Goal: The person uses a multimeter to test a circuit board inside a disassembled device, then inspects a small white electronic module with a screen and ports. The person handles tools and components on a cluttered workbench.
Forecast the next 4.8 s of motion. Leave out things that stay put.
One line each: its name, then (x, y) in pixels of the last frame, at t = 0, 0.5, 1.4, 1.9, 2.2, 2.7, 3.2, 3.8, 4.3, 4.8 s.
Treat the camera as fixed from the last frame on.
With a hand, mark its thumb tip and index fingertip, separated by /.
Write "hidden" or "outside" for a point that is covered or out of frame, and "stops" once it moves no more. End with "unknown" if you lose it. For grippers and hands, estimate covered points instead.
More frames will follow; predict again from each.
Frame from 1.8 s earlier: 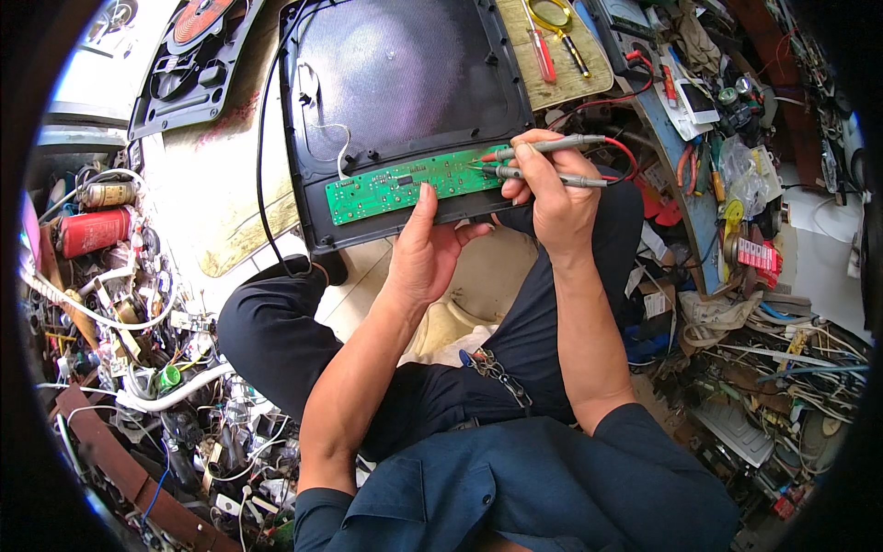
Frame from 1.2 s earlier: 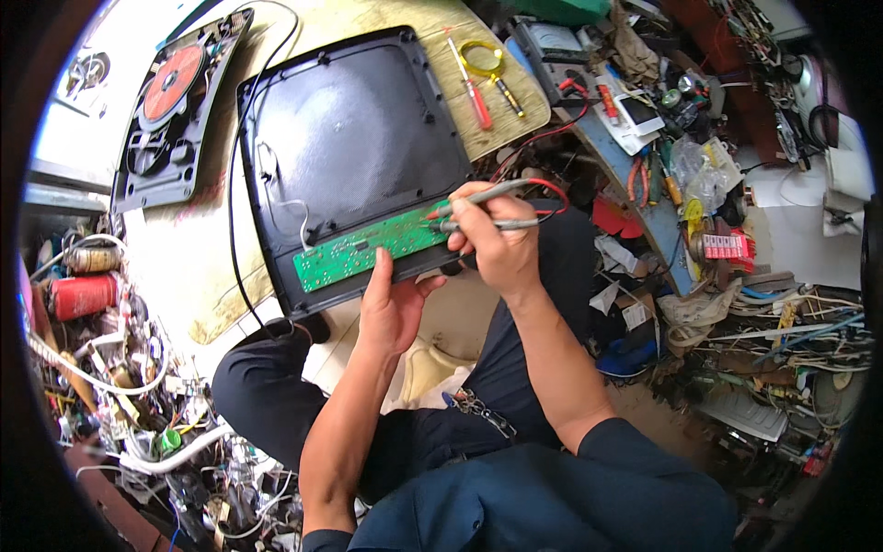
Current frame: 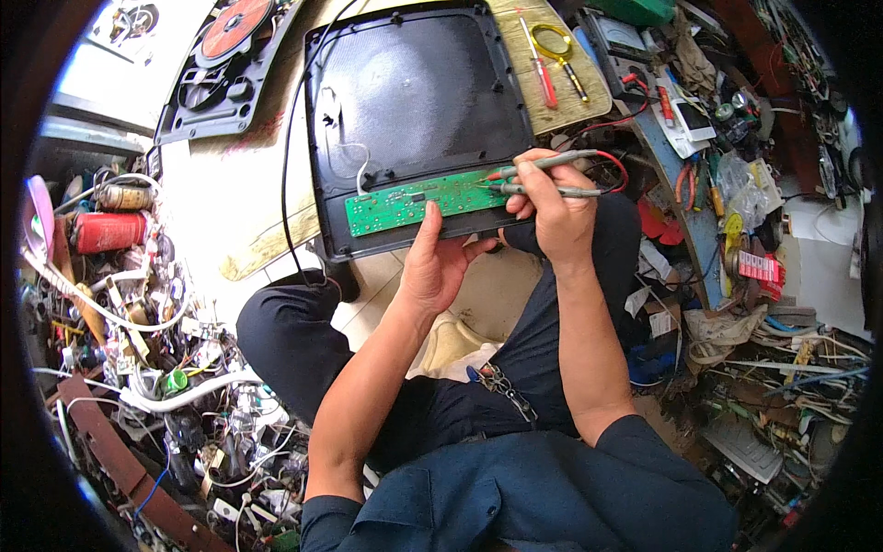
pair of gray multimeter probes: (542, 175) (545, 182) (526, 181) (533, 177) (533, 177) (502, 184) (460, 187) stops
left hand: (427, 201)/(462, 189) (398, 208)/(433, 191) (403, 206)/(435, 190) (408, 213)/(425, 197) (407, 218)/(425, 203) (359, 218)/(390, 199) (348, 217)/(393, 196) (352, 217)/(392, 196) (350, 219)/(395, 196) (357, 217)/(397, 197)
right hand: (527, 164)/(515, 164) (531, 168)/(519, 166) (512, 167)/(502, 160) (528, 162)/(515, 154) (529, 161)/(515, 155) (490, 169)/(478, 162) (440, 178)/(431, 170) stops

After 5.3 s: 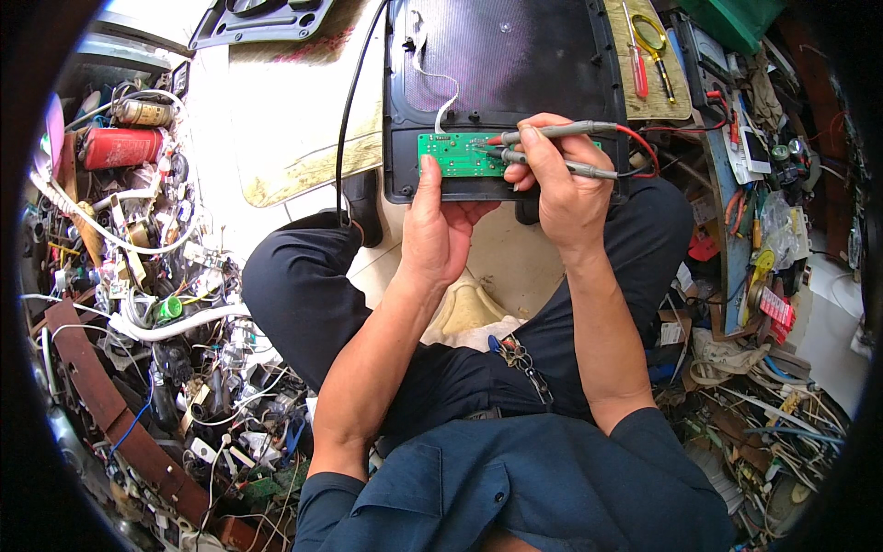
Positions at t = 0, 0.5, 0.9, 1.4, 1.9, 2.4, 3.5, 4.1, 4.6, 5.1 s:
pair of gray multimeter probes: (552, 148) (554, 148) (551, 151) (555, 150) (554, 150) (553, 149) (551, 158) (704, 203) (706, 101) (735, 109)
left hand: (422, 157)/(466, 145) (418, 159)/(469, 146) (418, 160)/(463, 148) (418, 160)/(461, 147) (416, 159)/(460, 147) (417, 158)/(461, 146) (393, 165)/(446, 142) (460, 236)/(489, 234) (382, 453)/(395, 411) (361, 487)/(361, 457)
right hand: (530, 132)/(522, 128) (526, 133)/(514, 137) (521, 137)/(511, 137) (524, 135)/(513, 144) unknown

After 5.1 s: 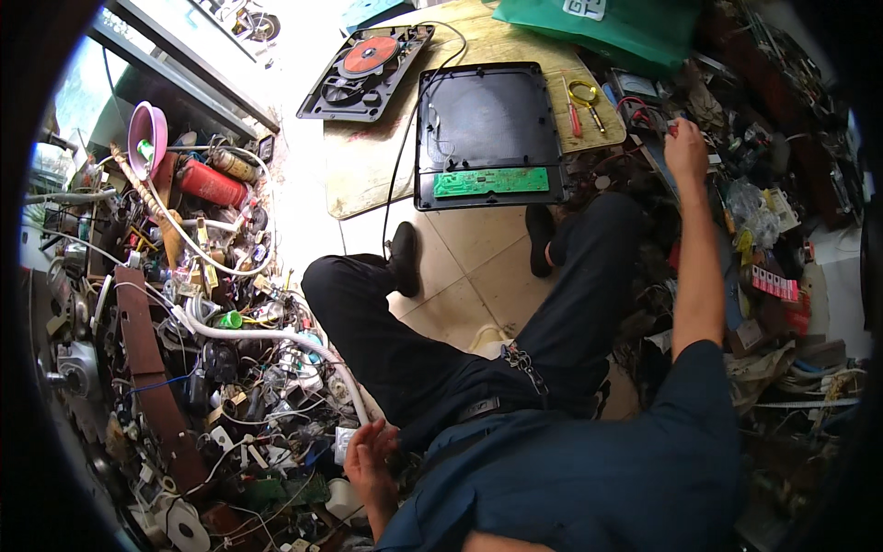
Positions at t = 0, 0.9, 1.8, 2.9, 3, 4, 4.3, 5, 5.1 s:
left hand: (359, 445)/(367, 426) (431, 288)/(428, 278) unknown
right hand: (664, 133)/(672, 121) (527, 223)/(550, 198) (503, 226)/(523, 198) (452, 232)/(459, 200) (449, 232)/(455, 200) (434, 237)/(444, 193) (442, 240)/(458, 195) (475, 241)/(490, 205) (489, 236)/(501, 214)

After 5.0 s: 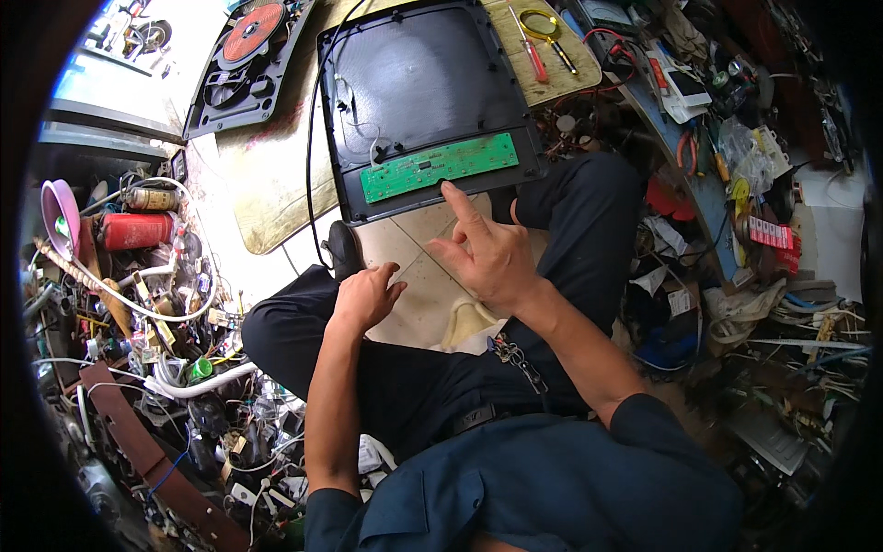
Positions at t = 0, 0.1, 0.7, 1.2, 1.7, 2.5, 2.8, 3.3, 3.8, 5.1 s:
black cooktop cover with green circuit board: (425, 108) (425, 108) (417, 99) (451, 84) (502, 42) (294, 89) (319, 103) (215, 59) (230, 61) (278, 28)
black cooktop base with copper coil and cord: (247, 61) (247, 61) (247, 61) (247, 61) (247, 61) (247, 61) (247, 61) (247, 61) (247, 61) (286, 38)
left hand: (401, 285)/(392, 273) (401, 285)/(393, 272) (403, 272)/(394, 272) (395, 256)/(386, 257) (395, 242)/(380, 219) (418, 188)/(411, 172) (280, 156)/(293, 147) (160, 137)/(172, 106) (186, 116)/(194, 101) (220, 104)/(232, 104)
right hand: (438, 245)/(448, 195) (453, 235)/(464, 201) (550, 153)/(515, 147) (604, 130)/(576, 116) (670, 67)/(647, 65) (359, 226)/(402, 134) (457, 112)/(456, 116) (285, 34)/(282, 27) (278, 45)/(277, 39) (341, 27)/(355, 28)

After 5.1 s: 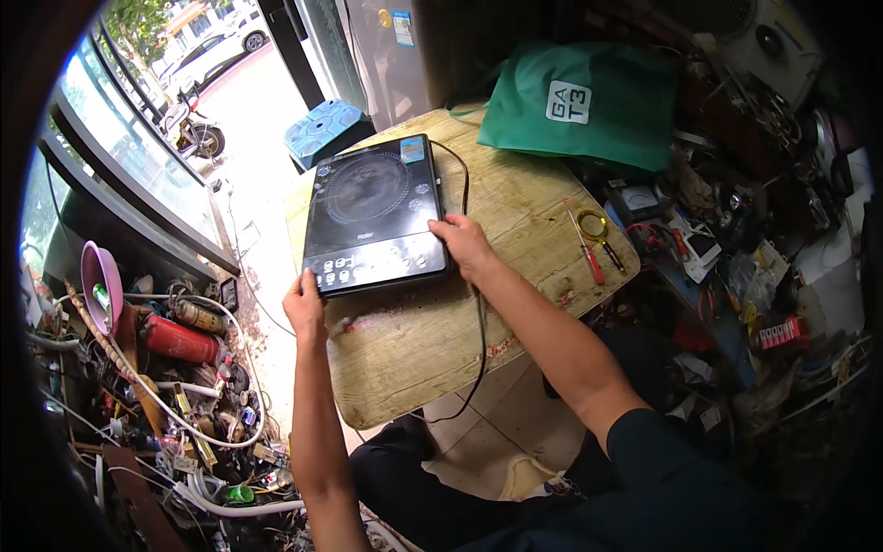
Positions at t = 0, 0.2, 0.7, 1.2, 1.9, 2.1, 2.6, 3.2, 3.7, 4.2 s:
black cooktop cover with green circuit board: (373, 213) (418, 190) (456, 168) stops
black cooktop base with copper coil and cord: (375, 221) (420, 199) (461, 177) stops
red-handled screwdriver: (589, 257) (589, 257) (589, 257) (589, 257) (589, 257) (589, 257) (571, 259) (565, 264) (583, 277) (572, 275)
left hand: (307, 270)/(317, 271) (360, 247)/(369, 252) (417, 221)/(424, 230) (456, 403)/(450, 385) (488, 436)/(479, 428) (488, 436)/(480, 428) (488, 436)/(480, 427) (482, 438)/(473, 428) stops
right hand: (428, 221)/(434, 220) (480, 195)/(477, 197) (566, 266)/(571, 250) (569, 287)/(572, 274) (567, 301)/(565, 285) (584, 274)/(596, 264) (572, 269)/(579, 268) (554, 279)/(564, 271) (573, 291)/(580, 283) (570, 288)/(576, 280)

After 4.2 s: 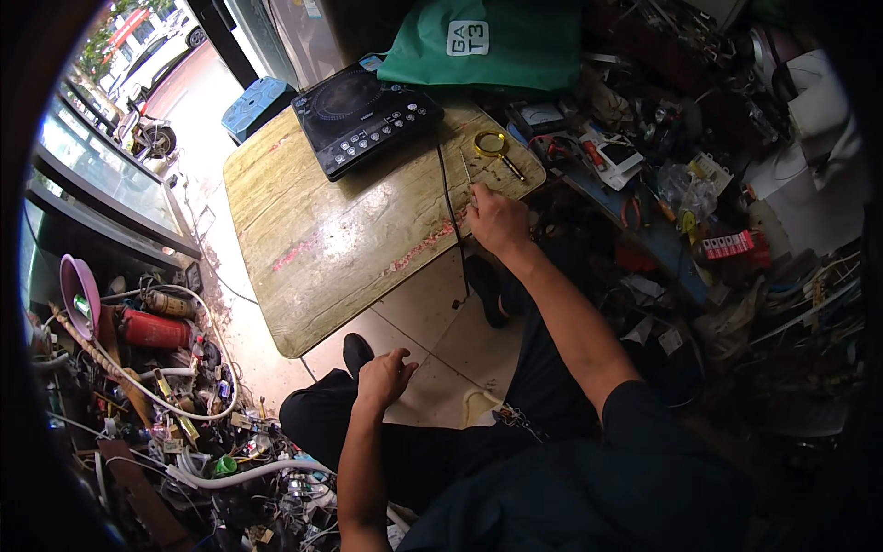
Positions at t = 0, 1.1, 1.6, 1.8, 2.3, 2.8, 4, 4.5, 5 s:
red-handled screwdriver: (472, 190) (487, 174) stops
left hand: (415, 367)/(405, 356) (411, 365)/(413, 354) (424, 363)/(415, 358) (427, 363)/(417, 356) (429, 363)/(417, 357) (418, 359)/(408, 353) (407, 361)/(391, 372) (411, 372)/(400, 376) (413, 372)/(403, 374)
right hand: (474, 204)/(479, 196) (491, 195)/(501, 183) (365, 247)/(362, 240) (335, 243)/(334, 236) (330, 236)/(333, 233) (340, 243)/(340, 239) (584, 159)/(592, 149) (597, 172)/(607, 131) (633, 136)/(630, 130)

